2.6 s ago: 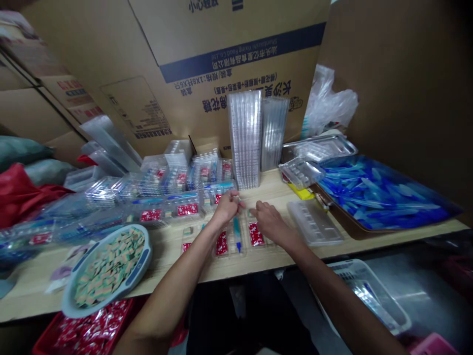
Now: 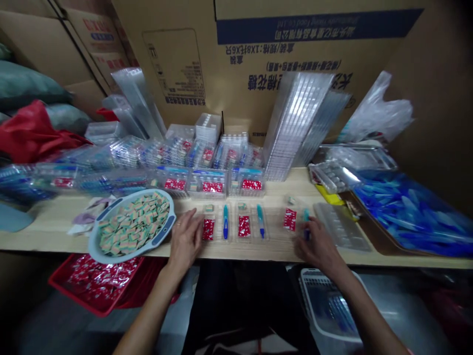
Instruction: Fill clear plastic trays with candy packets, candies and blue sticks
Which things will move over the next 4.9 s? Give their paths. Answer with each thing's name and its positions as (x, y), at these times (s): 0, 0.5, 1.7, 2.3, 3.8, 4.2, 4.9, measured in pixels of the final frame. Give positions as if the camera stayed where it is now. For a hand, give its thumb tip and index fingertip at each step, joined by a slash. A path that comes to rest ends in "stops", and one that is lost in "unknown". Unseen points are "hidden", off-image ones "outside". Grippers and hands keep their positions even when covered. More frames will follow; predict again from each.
clear tray filled with candy and blue stick: (297, 218) (250, 220) hidden hidden hidden hidden hidden
clear tray filled with candy and blue stick: (215, 224) (214, 224) (251, 218) (252, 223) (249, 174) (252, 173) (250, 170)
left hand: (199, 227)/(206, 216) (216, 243)/(215, 229) (247, 238)/(249, 235) (245, 225)/(240, 217) (247, 192)/(237, 178) (252, 171)/(247, 161) (250, 172)/(244, 160)
right hand: (297, 237)/(298, 227) (260, 241)/(255, 229) (281, 228)/(276, 221) (265, 220)/(260, 215) (259, 164)/(259, 161) (260, 165)/(258, 158) (255, 171)/(255, 160)

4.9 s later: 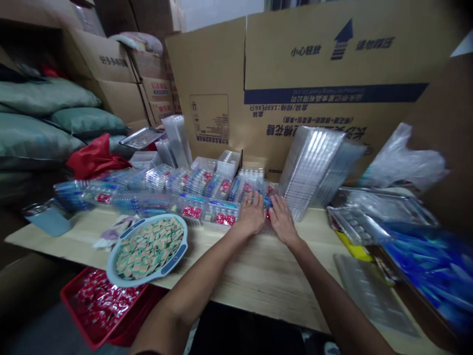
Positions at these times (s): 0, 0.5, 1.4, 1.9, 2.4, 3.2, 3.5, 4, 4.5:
stack of flat clear lids: (373, 294) (373, 294) (373, 294) (360, 272) (321, 260) (319, 272) (358, 282) (388, 297) (388, 297)
single clear plastic lid: hidden hidden hidden hidden hidden hidden (297, 263) (290, 243) (253, 213)
left hand: (266, 209)/(261, 196) (268, 214)/(261, 198) (265, 221)/(269, 201) (300, 248)/(302, 244) (321, 261)/(314, 259) (311, 259)/(303, 265) (279, 244)/(272, 243) (274, 241)/(270, 243) (231, 211)/(232, 203)
right hand: (271, 209)/(271, 197) (299, 234)/(295, 222) (419, 237)/(401, 222) (342, 282)/(360, 261) (316, 275)/(316, 249) (317, 276)/(317, 250) (343, 283)/(359, 269) (317, 255)/(303, 240) (280, 226)/(264, 210)

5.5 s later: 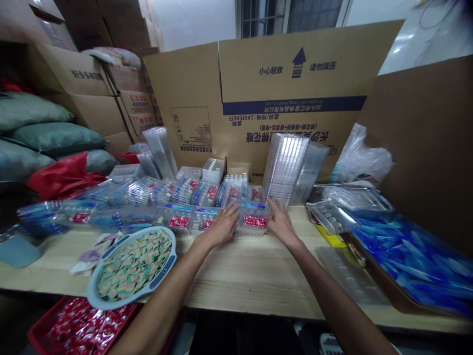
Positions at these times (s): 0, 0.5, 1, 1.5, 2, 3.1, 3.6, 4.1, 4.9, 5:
stack of empty clear trays: (330, 216) (330, 216) (330, 216) (330, 216) (330, 216) (329, 212) (275, 269) (264, 288) (257, 284) (259, 285)
left hand: (236, 223)/(243, 211) (244, 194)/(244, 180) (235, 204)/(231, 192) (248, 216)/(250, 204) (248, 222)/(251, 204) (251, 229)/(256, 206) (271, 272)/(265, 262) (253, 269)/(247, 257) (249, 276)/(249, 277) (250, 275)/(248, 277)
right hand: (271, 215)/(267, 199) (264, 188)/(266, 171) (265, 206)/(267, 191) (265, 210)/(262, 199) (256, 213)/(259, 200) (319, 213)/(334, 204) (274, 292)/(279, 261) (281, 288)/(259, 290) (251, 287)/(260, 254) (252, 285)/(258, 254)

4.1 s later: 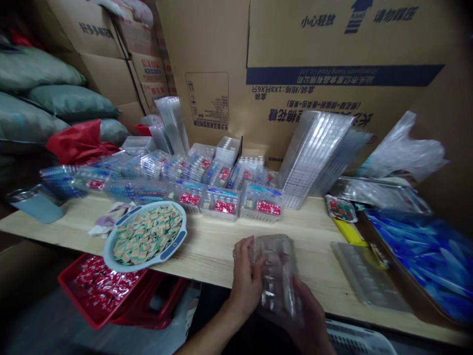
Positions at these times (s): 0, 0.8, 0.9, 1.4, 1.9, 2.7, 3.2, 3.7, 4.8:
stack of empty clear trays: (276, 276) (270, 272) (272, 273) (286, 266) (327, 265) (275, 274) (269, 272) (286, 263) (278, 274)
single clear plastic tray: hidden hidden hidden (270, 264) (304, 259) stops
single clear plastic tray: hidden hidden hidden hidden hidden hidden hidden (226, 251) (261, 247)
left hand: (267, 257)/(259, 242) (264, 263)/(262, 263) (265, 263)/(260, 263) (266, 254)/(257, 267) (253, 243)/(247, 244) (269, 262)/(268, 258) (266, 255)/(262, 256) (218, 246)/(212, 237) (273, 263)/(269, 261)
right hand: (295, 279)/(270, 276) (264, 274)/(273, 241) (264, 272)/(271, 241) (278, 264)/(287, 240) (315, 262)/(329, 239) (268, 279)/(275, 240) (263, 276)/(271, 239) (282, 250)/(280, 231) (271, 280)/(275, 241)

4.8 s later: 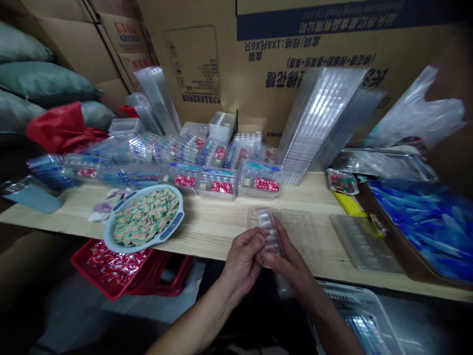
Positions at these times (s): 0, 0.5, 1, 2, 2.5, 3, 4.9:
stack of empty clear trays: (272, 247) (262, 248) (258, 245) (252, 239) (281, 235) (324, 196) hidden
single clear plastic tray: hidden hidden (211, 232) (229, 224) stops
single clear plastic tray: hidden hidden hidden hidden (254, 236) (194, 236) (200, 223)
left hand: (266, 237)/(264, 235) (259, 233)/(259, 235) (201, 212)/(197, 218) (246, 237)/(245, 241) (244, 223)/(242, 226) (185, 215)/(180, 223) (211, 275)/(213, 263)

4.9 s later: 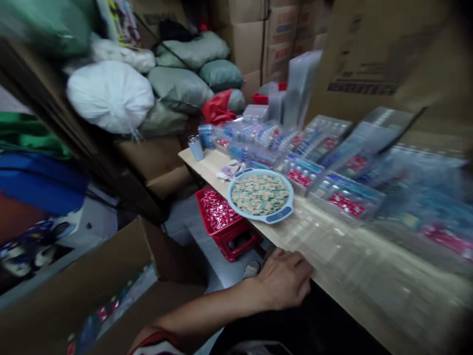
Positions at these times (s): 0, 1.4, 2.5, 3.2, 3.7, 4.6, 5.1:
handful of red candy packets: hidden (193, 187) (408, 263) (438, 291) (410, 279) (338, 243) (336, 255)
red candy packet: hidden hidden hidden hidden hidden (432, 301) (413, 294)
left hand: (305, 280)/(307, 269) (197, 183)/(196, 183) (427, 257)/(419, 242) outside/(448, 262) (442, 277)/(420, 256) (352, 239)/(336, 212) (359, 248)/(338, 238)

